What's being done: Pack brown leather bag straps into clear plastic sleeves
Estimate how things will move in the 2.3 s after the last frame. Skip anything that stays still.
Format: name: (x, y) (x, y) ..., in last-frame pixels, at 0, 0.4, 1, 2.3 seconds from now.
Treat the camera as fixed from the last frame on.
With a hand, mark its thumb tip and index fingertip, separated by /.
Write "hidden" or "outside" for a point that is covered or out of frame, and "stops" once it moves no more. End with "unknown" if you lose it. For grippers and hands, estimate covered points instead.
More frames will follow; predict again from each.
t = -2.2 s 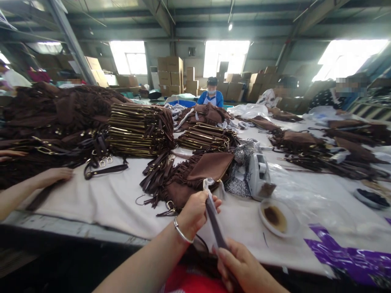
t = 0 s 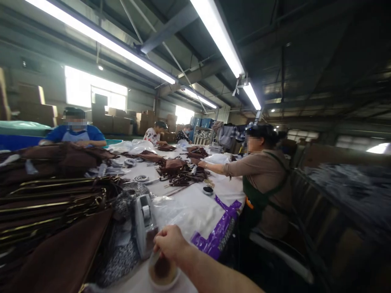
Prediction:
right hand: (151, 242)/(150, 249) (142, 264)/(143, 278) outside outside

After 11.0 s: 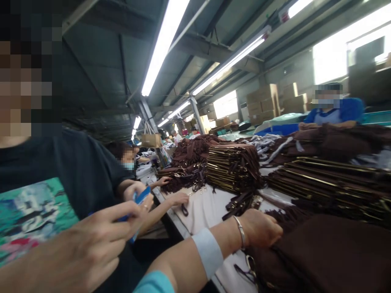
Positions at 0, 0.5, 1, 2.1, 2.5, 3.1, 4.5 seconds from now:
blue plastic packet: (139, 203) (139, 203) (244, 280) (251, 263) (262, 269) (287, 275) outside

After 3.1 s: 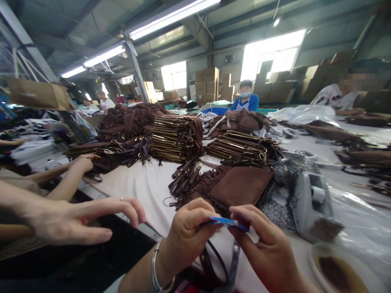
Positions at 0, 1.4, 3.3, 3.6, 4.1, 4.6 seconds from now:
blue plastic packet: (227, 222) (226, 263) (239, 244) (238, 248) (231, 243) (231, 244)
left hand: (220, 224)/(224, 224) (223, 222)/(225, 220) (227, 229)/(230, 223) (226, 226)/(230, 227) (225, 226)/(226, 216) (224, 223)/(223, 228)
right hand: (234, 227)/(231, 217) (235, 232)/(225, 225) (236, 227)/(231, 229) (244, 214)/(236, 221) (235, 222)/(231, 219) (248, 240)/(234, 236)

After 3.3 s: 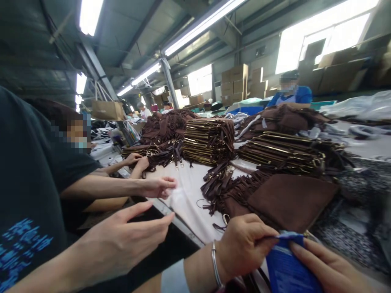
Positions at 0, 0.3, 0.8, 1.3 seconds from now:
blue plastic packet: (292, 265) (294, 269) (283, 260) (285, 261)
left hand: (277, 243)/(280, 237) (275, 240)/(280, 242) (273, 239)/(272, 228) (272, 236)/(270, 241)
right hand: (287, 243)/(279, 245) (301, 230)/(287, 236) (286, 238)/(279, 233) (310, 263)/(288, 254)

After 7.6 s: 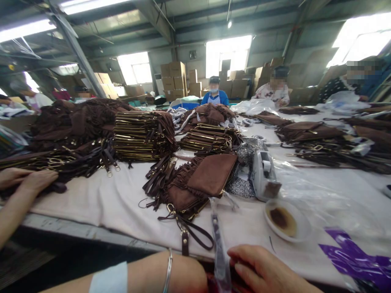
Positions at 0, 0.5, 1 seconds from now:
right hand: (236, 265)/(228, 271) (229, 243)/(223, 248) (219, 225)/(219, 223)

